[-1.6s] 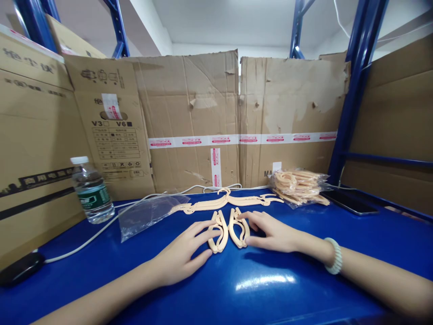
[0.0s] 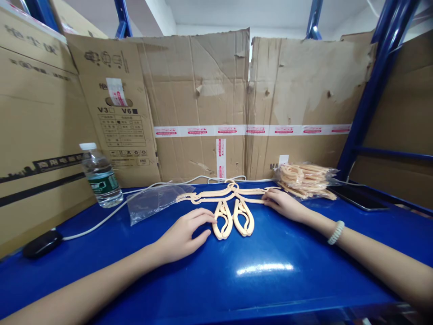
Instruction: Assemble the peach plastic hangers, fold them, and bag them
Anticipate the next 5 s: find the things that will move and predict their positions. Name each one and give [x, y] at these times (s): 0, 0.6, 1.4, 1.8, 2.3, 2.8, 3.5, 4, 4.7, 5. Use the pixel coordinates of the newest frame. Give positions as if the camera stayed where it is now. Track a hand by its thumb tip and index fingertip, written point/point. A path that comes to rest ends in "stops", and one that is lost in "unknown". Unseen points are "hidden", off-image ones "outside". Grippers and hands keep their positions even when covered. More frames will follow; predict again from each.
peach folding plastic hanger: [234, 194] [242, 173] [228, 196] [233, 201] [232, 200] [229, 196] [236, 236] [231, 226] [236, 216] [235, 216]
left hand: [208, 231]/[219, 226] [210, 227]/[215, 212] [208, 217]/[210, 209] [209, 216]/[209, 208] [208, 215]/[208, 208] [207, 215]/[207, 205] [220, 221]/[214, 205] [216, 222]/[212, 223] [226, 242]/[229, 210] [224, 236]/[226, 206]
right hand: [265, 201]/[263, 202] [272, 188]/[271, 187] [269, 210]/[263, 209] [280, 201]/[267, 201] [282, 200]/[264, 197] [271, 202]/[264, 187] [256, 217]/[262, 214] [254, 243]/[236, 226] [255, 246]/[238, 218] [255, 243]/[239, 216]

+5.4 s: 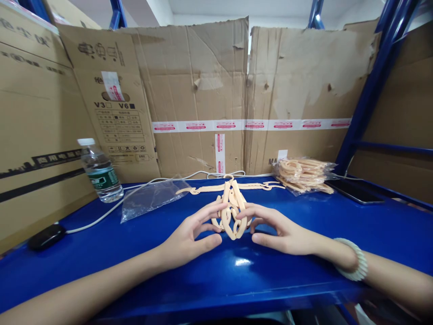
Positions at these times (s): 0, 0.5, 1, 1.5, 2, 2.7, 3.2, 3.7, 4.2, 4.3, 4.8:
peach folding plastic hanger: [233, 211] [251, 209] [262, 207] [261, 208] stops
left hand: [222, 236]/[229, 205] [220, 237]/[231, 216] [221, 251]/[232, 227] unknown
right hand: [252, 238]/[236, 219] [258, 209]/[252, 209] [262, 219]/[259, 208] [265, 228]/[254, 206] [262, 227]/[252, 205] [259, 223]/[251, 202] [259, 223]/[251, 202] [260, 225]/[250, 202] [260, 210]/[255, 198] [262, 204]/[258, 196] [271, 190]/[265, 188]

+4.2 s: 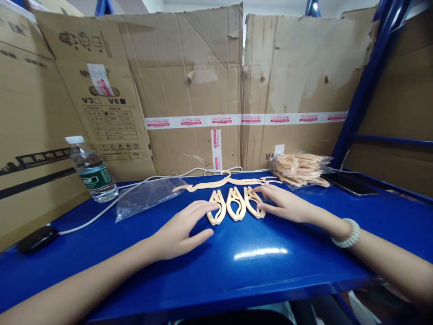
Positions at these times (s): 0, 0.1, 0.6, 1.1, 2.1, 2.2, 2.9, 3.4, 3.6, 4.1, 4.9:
peach folding plastic hanger: [227, 180] [227, 180] [227, 180] [227, 180] [234, 174] [236, 168] [232, 169] [219, 186] [222, 188] [222, 185] [231, 195]
left hand: [212, 231]/[221, 209] [210, 224]/[218, 205] [207, 221]/[214, 206] [207, 223]/[215, 207] [207, 223]/[216, 208] [208, 220]/[214, 207] [196, 198]/[189, 180] [205, 207]/[207, 203] [205, 207]/[208, 202] [205, 208]/[209, 202] [205, 207]/[204, 200]
right hand: [257, 205]/[252, 194] [259, 199]/[254, 191] [268, 185]/[262, 183] [264, 191]/[257, 181] [264, 185]/[264, 186] [265, 183]/[264, 183] [272, 182]/[270, 181] [264, 194]/[256, 194] [270, 191]/[261, 192] [272, 190]/[258, 188] [264, 187]/[257, 181]

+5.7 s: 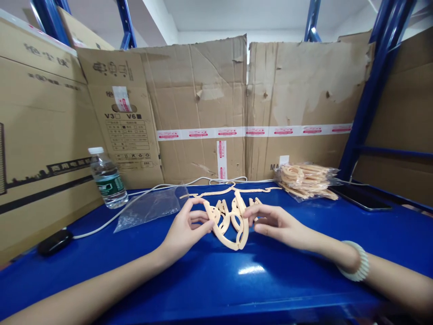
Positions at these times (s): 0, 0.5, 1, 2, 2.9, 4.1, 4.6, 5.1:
peach folding plastic hanger: [231, 227] [231, 222] [234, 215] [264, 206] [278, 215] [271, 214] stops
left hand: [216, 221]/[206, 205] [221, 236]/[224, 229] [224, 246]/[227, 214] [216, 237]/[222, 209] [219, 257]/[231, 227] [218, 251]/[231, 228] [216, 245]/[226, 234] [215, 248]/[227, 243]
right hand: [254, 228]/[245, 219] [254, 243]/[235, 219] [255, 242]/[237, 214] [273, 206]/[267, 212] [277, 217]/[278, 215] [272, 201]/[274, 200] [274, 200]/[270, 196] [274, 195]/[267, 183]

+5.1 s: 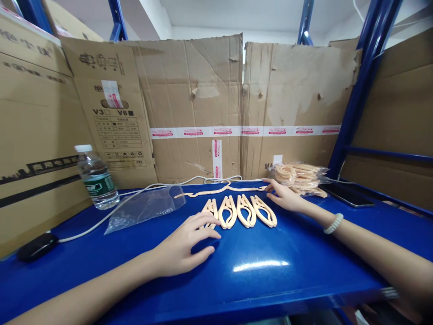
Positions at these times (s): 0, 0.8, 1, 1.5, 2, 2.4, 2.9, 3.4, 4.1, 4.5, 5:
peach folding plastic hanger: [227, 187] [230, 185] [233, 174] [225, 190] [225, 201] [224, 200] [229, 205] [229, 226] [229, 228] [229, 226] [229, 223]
left hand: [211, 247]/[223, 242] [207, 244]/[222, 236] [206, 231]/[215, 219] [198, 205]/[187, 190] [205, 215]/[207, 211] [204, 214]/[205, 209] [203, 212]/[200, 204] [216, 224]/[209, 217] [217, 230]/[214, 233] [216, 230]/[216, 233] [217, 230]/[219, 234]
right hand: [268, 194]/[261, 182] [253, 189]/[254, 190] [260, 183]/[262, 183] [264, 204]/[265, 204] [264, 203]/[260, 201] [269, 203]/[258, 201] [262, 199]/[255, 193] [249, 221]/[244, 217] [248, 243]/[231, 225] [248, 246]/[229, 227] [250, 260]/[228, 229]

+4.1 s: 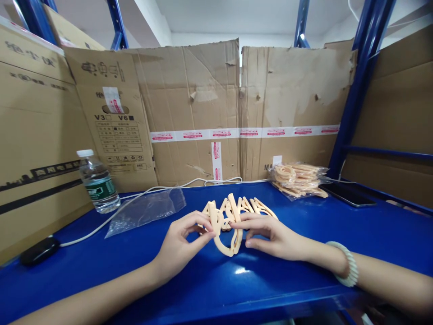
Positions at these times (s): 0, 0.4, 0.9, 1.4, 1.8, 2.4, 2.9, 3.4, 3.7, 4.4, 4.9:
peach folding plastic hanger: [208, 215] [208, 215] [208, 215] [208, 215] [208, 215] [208, 215] [208, 215] [208, 215] [206, 218] [199, 197] [199, 195]
peach folding plastic hanger: [226, 214] [226, 214] [226, 214] [226, 214] [226, 214] [226, 214] [226, 214] [226, 214] [227, 213] [215, 194] [215, 194]
peach folding plastic hanger: [246, 209] [246, 209] [246, 209] [246, 209] [246, 209] [246, 209] [246, 209] [246, 209] [246, 212] [229, 194] [229, 194]
peach folding plastic hanger: [265, 210] [265, 210] [265, 210] [265, 210] [265, 210] [265, 210] [265, 210] [265, 210] [264, 210] [242, 191] [242, 190]
peach folding plastic hanger: [227, 229] [227, 228] [227, 225] [224, 224] [226, 228] [278, 198] [285, 209] [283, 209] [282, 208] [256, 190] [256, 189]
left hand: [215, 232]/[212, 235] [214, 232]/[214, 235] [216, 232]/[218, 236] [215, 227]/[210, 228] [216, 230]/[213, 231] [210, 228]/[217, 212] [207, 231]/[219, 215] [209, 251]/[229, 222] [236, 257]/[240, 223] [224, 212]/[223, 199] [219, 205]/[219, 197]
right hand: [246, 245]/[229, 227] [247, 248]/[227, 229] [248, 262]/[226, 231] [247, 250]/[228, 228] [248, 253]/[227, 233] [274, 194]/[274, 200] [283, 214]/[288, 212] [274, 240]/[259, 210] [258, 246]/[245, 216] [233, 212]/[227, 196] unknown

